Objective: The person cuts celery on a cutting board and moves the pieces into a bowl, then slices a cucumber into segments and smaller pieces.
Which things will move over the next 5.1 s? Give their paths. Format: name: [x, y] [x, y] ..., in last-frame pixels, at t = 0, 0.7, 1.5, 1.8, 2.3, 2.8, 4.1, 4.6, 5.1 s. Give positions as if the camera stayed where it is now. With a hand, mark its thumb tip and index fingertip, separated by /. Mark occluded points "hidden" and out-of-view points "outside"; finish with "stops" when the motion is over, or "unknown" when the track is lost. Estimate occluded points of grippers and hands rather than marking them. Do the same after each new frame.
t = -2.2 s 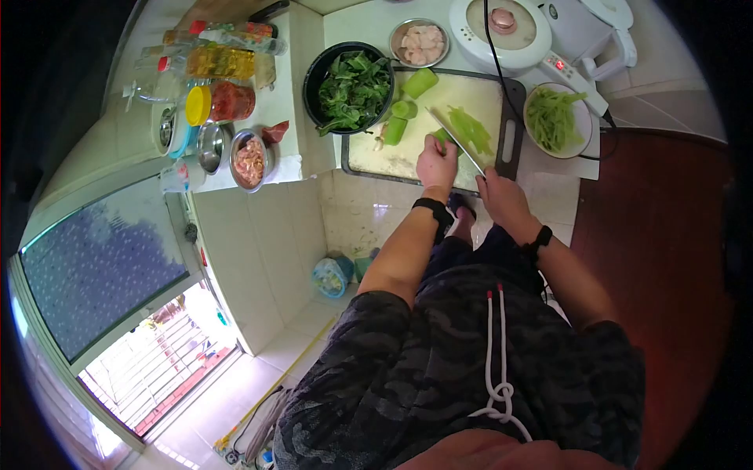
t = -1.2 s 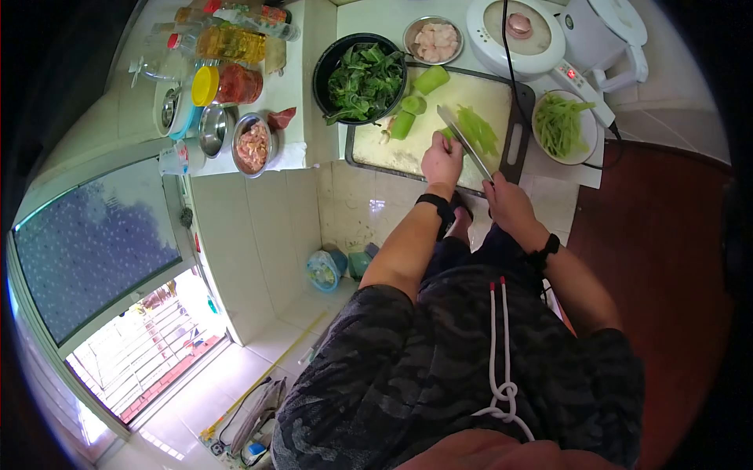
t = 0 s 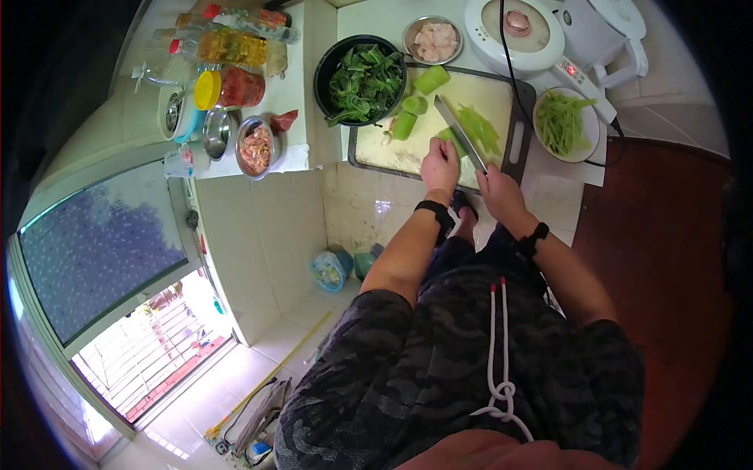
steel cleaver: [464, 137] [465, 142] [458, 143] [464, 153] [463, 157] [469, 136] [472, 145] [474, 148] [467, 140]
left hand: [451, 142]/[444, 151] [452, 140]/[447, 142] [450, 138]/[446, 142] [448, 140]/[446, 142] [448, 140]/[445, 141] [454, 138]/[436, 137] [457, 134]/[454, 141] [456, 135]/[452, 141] [450, 140]/[446, 146]
right hand: [477, 174]/[487, 176] [477, 179]/[487, 183] [473, 180]/[484, 181] [478, 192]/[488, 194] [477, 192]/[489, 193] [480, 169]/[491, 174] [484, 181]/[492, 186] [486, 187]/[494, 191] [479, 174]/[489, 179]

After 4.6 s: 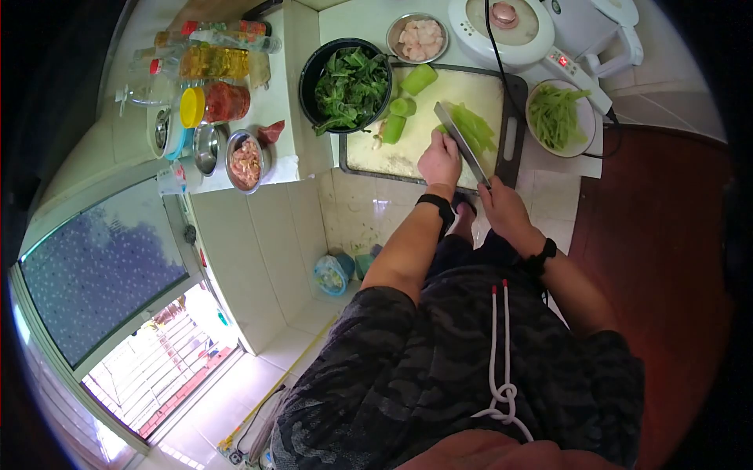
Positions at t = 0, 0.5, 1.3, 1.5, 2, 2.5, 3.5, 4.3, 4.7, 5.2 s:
steel cleaver: [466, 148] [458, 140] [456, 149] [451, 140] [456, 145] [459, 151] [451, 138] [450, 154] stops
right hand: [481, 187]/[490, 191] [473, 175]/[484, 178] [473, 187]/[485, 191] [469, 177]/[481, 181] [473, 182]/[484, 186] [474, 186]/[485, 191] [468, 172]/[481, 175] [466, 192]/[478, 193] stops

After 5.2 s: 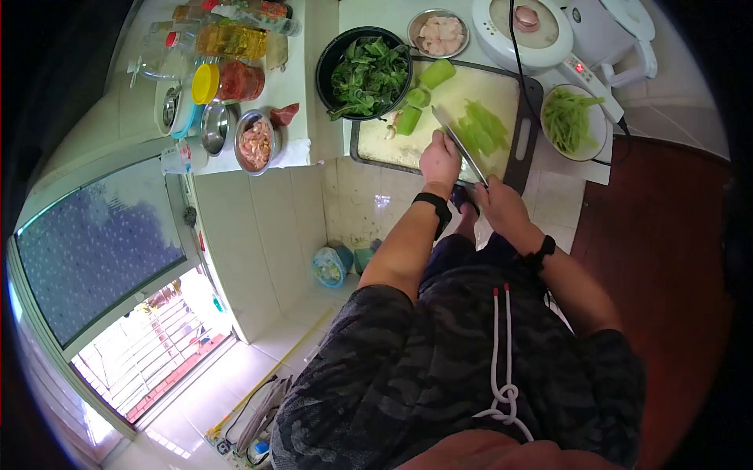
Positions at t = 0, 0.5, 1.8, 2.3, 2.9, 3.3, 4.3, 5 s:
steel cleaver: [464, 149] [472, 138] [464, 140] [466, 149] [462, 131] [467, 147] [462, 129] [464, 146]
right hand: [477, 186]/[489, 189] [490, 173]/[500, 178] [478, 178]/[490, 184] [478, 187]/[491, 191] [472, 169]/[485, 175] [479, 186]/[491, 191] [476, 164]/[488, 170] [479, 186]/[493, 191]

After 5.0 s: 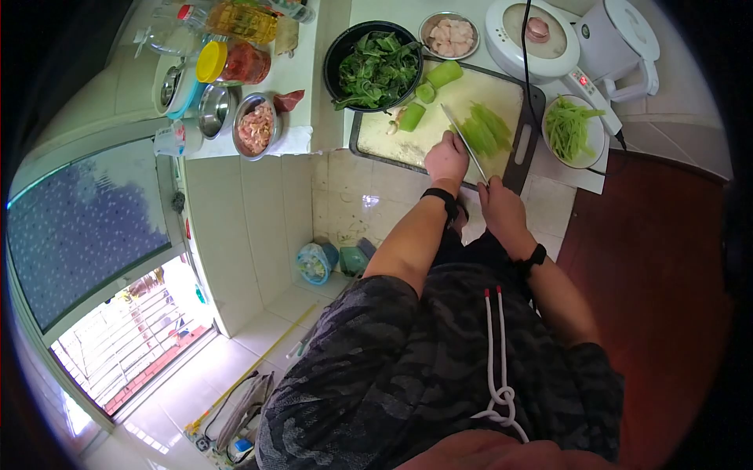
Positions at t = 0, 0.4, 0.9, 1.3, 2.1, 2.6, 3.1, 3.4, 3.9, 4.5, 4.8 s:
steel cleaver: [467, 146] [462, 141] [464, 137] [463, 137] [473, 133] [465, 130] [466, 136] [469, 142] [465, 130] [469, 132] [469, 149]
right hand: [479, 186]/[492, 191] [475, 181]/[488, 186] [474, 177]/[486, 182] [475, 174]/[486, 180] [484, 169]/[494, 176] [475, 165]/[486, 172] [475, 173]/[485, 181] [478, 179]/[489, 187] [475, 165]/[485, 174] [480, 166]/[491, 174] [495, 186]/[507, 185]

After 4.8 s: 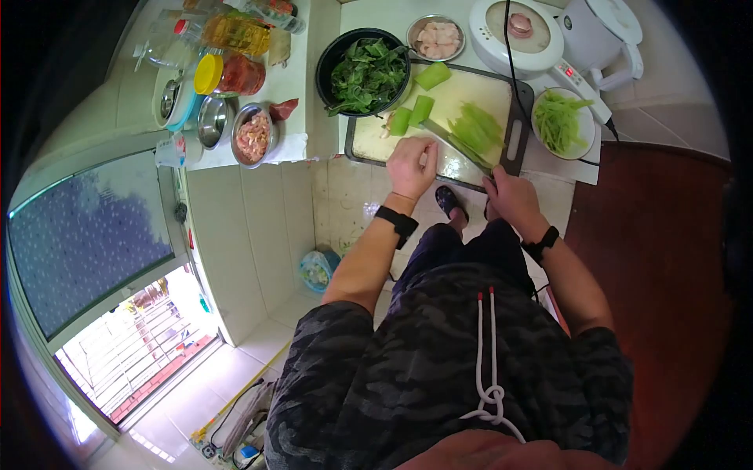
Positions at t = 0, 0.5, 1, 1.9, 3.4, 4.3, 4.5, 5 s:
steel cleaver: [460, 147] [472, 161] [479, 161] [479, 138] [584, 170] [606, 177] [600, 187] [618, 213]
pile of green vegetable slices: [476, 127] [479, 125] [478, 122] [458, 132] [572, 121] [560, 120] stops
thin green vegetable strip: hidden hidden hidden hidden [443, 142] [440, 135] [439, 134] [541, 130]
left hand: [435, 145]/[432, 143] [466, 144]/[458, 136] [467, 140]/[462, 135] [470, 146]/[445, 122] [590, 140]/[593, 133] [453, 118]/[442, 114] [445, 143]/[433, 140] [530, 136]/[522, 130]
right hand: [487, 182]/[499, 180] [501, 186]/[506, 173] [506, 182]/[510, 172] [497, 178]/[507, 179] [578, 184]/[569, 201] [591, 222]/[587, 227] [583, 228]/[579, 235] [596, 250]/[594, 257]

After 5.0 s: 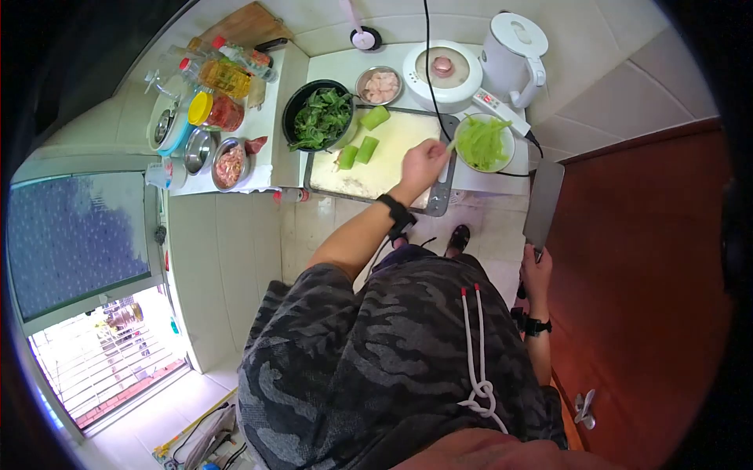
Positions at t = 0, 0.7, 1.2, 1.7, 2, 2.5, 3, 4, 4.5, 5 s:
steel cleaver: [542, 207] [457, 164] [399, 158] [405, 163] [403, 163] [390, 148] [405, 148] [396, 148] [398, 148] [403, 153]
thick green stalk segment: [367, 149] [383, 150] [394, 162] [395, 162] [395, 164] [392, 159] [404, 154] [394, 159] stops
left hand: [448, 154]/[442, 150] [389, 156]/[375, 153] [395, 163]/[381, 158] [393, 165]/[381, 161] [393, 167]/[382, 162] [392, 167]/[379, 157] [408, 156]/[399, 164] [396, 156]/[391, 169] stops
right hand: [526, 244]/[527, 251] [466, 203]/[474, 209] [422, 180]/[435, 180] [428, 185]/[444, 185] [422, 187]/[435, 188] [409, 168]/[419, 171] [428, 169]/[436, 172] [423, 174]/[426, 171] stops

